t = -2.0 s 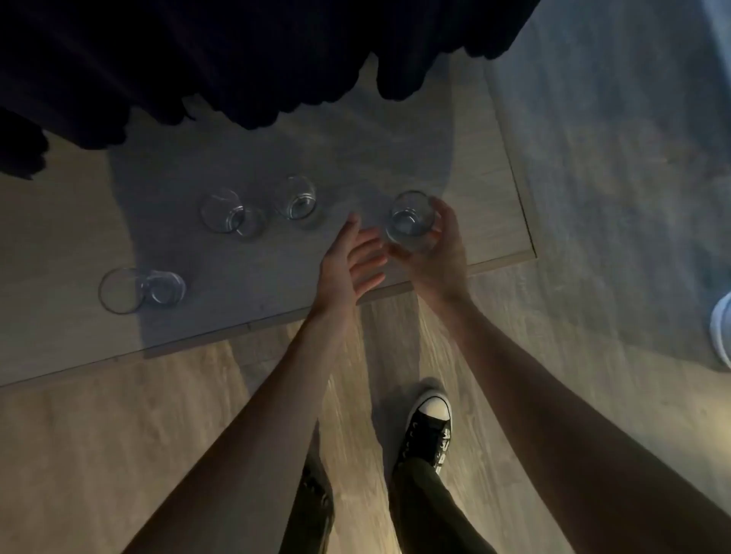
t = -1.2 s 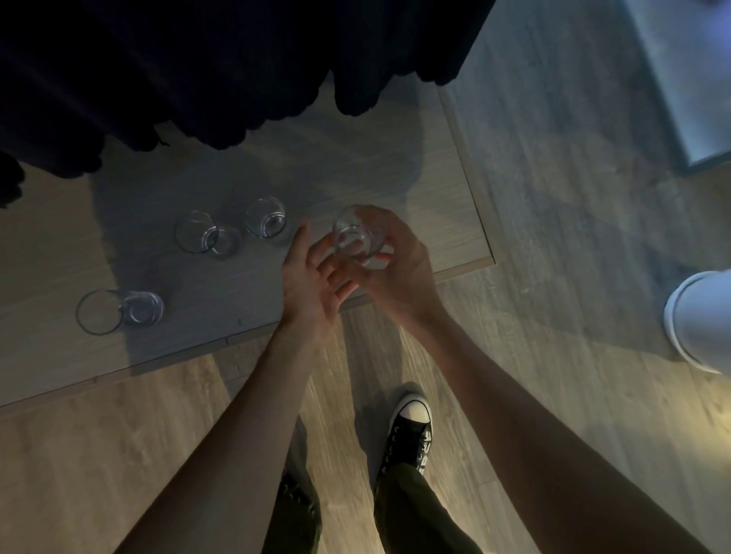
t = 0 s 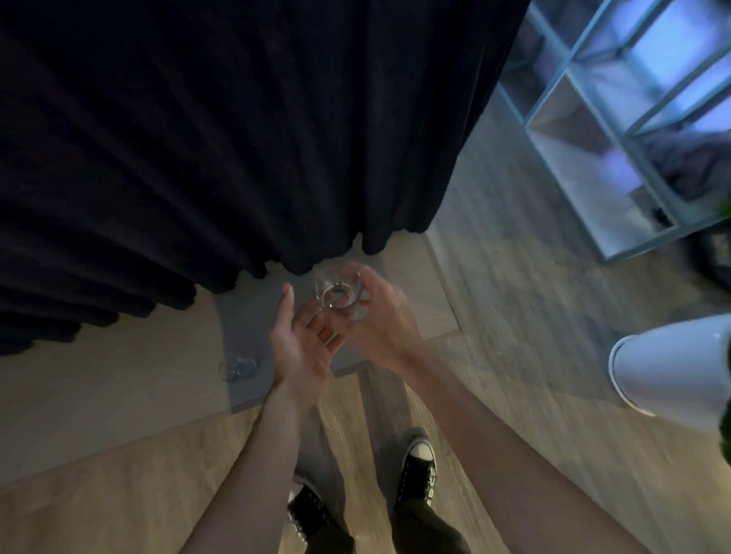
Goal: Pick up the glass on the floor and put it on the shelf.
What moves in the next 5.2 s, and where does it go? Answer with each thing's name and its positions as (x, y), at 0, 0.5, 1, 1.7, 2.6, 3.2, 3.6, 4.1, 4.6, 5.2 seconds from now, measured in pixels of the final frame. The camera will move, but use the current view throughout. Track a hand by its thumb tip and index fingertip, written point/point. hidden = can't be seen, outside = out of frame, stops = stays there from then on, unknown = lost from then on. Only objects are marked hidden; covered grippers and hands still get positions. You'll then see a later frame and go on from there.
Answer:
clear drinking glass: (338, 289) (248, 190) hidden hidden hidden hidden hidden hidden hidden hidden
left hand: (292, 286)/(334, 300) (121, 189)/(271, 226) unknown
right hand: (320, 309)/(335, 272) (192, 257)/(239, 144) unknown

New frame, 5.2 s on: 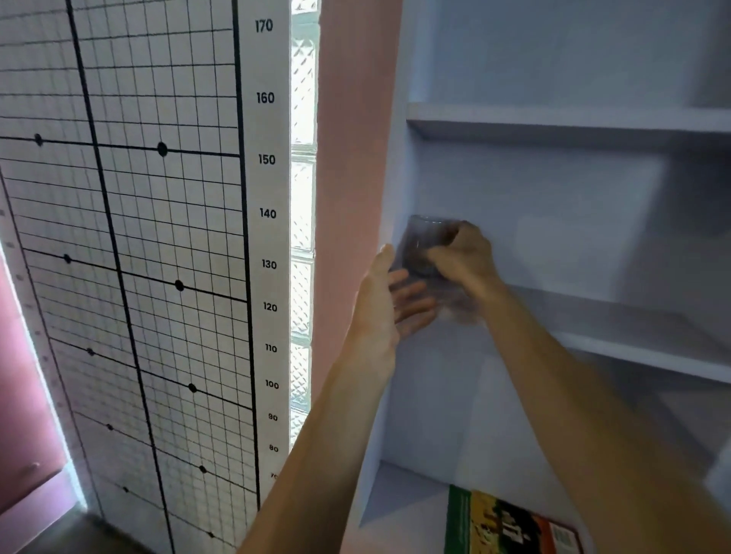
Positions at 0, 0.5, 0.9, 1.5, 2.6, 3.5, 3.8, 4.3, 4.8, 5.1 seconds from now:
clear drinking glass: (435, 246) (433, 250) (448, 273) stops
left hand: (395, 247)/(415, 274) (390, 254)/(418, 281) (649, 474)/(685, 527) unknown
right hand: (419, 253)/(439, 235) (408, 249)/(454, 230) (716, 441)/outside unknown

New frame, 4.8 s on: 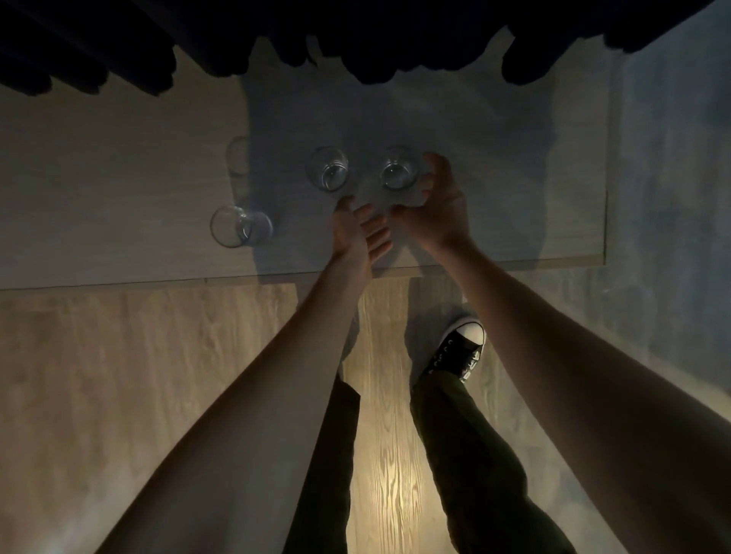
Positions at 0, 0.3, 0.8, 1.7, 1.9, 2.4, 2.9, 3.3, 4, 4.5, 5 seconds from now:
clear drinking glass: (397, 169) (400, 170) (392, 202) hidden hidden hidden hidden hidden hidden hidden hidden
left hand: (356, 196)/(381, 210) (365, 186)/(388, 191) (344, 165)/(389, 182) unknown
right hand: (389, 200)/(417, 160) (383, 186)/(400, 155) (367, 231)/(389, 172) unknown

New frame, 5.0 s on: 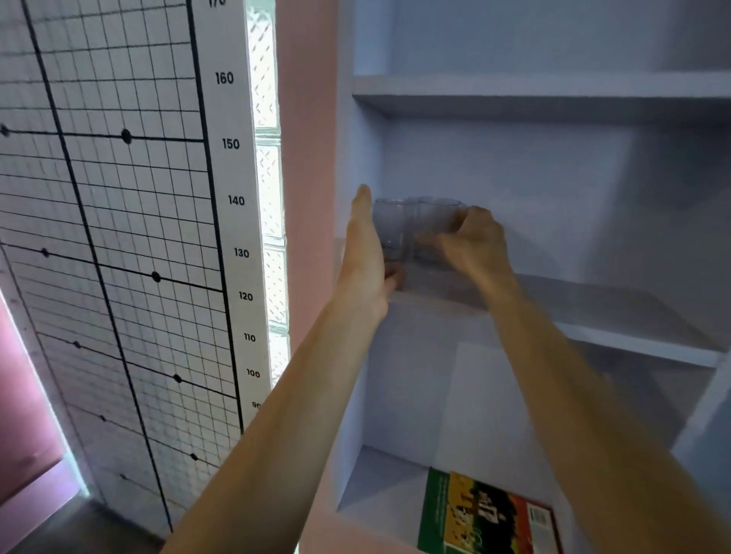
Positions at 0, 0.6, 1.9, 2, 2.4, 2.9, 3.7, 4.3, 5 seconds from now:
clear drinking glass: (435, 232) (407, 234) hidden hidden hidden hidden hidden hidden hidden

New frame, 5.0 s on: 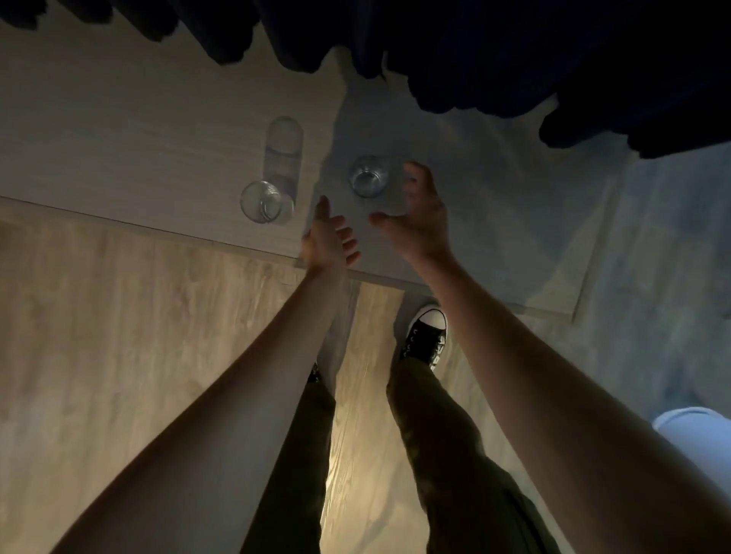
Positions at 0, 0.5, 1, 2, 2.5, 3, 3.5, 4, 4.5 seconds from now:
clear drinking glass: (369, 176) (368, 178) (221, 203) hidden hidden hidden hidden hidden hidden
left hand: (329, 200)/(349, 224) (316, 175)/(353, 189) (187, 175)/(238, 165) unknown
right hand: (370, 218)/(403, 172) (349, 200)/(371, 159) (196, 264)/(180, 144) unknown

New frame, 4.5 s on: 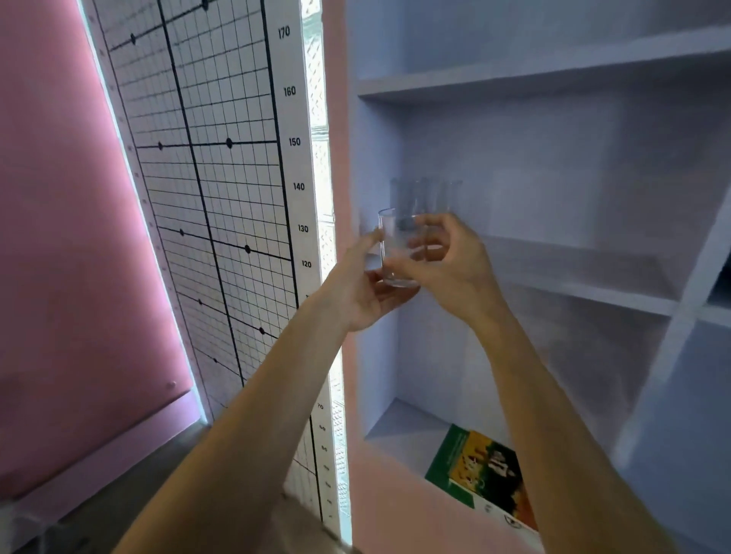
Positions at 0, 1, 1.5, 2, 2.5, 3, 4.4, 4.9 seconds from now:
clear drinking glass: (402, 247) (394, 209) (375, 206) hidden hidden hidden hidden hidden
left hand: (391, 232)/(412, 265) (342, 201)/(361, 223) (357, 233)/(380, 255) (598, 504)/outside unknown
right hand: (385, 259)/(413, 221) (377, 215)/(405, 200) (363, 203)/(412, 191) (667, 542)/(717, 530) unknown

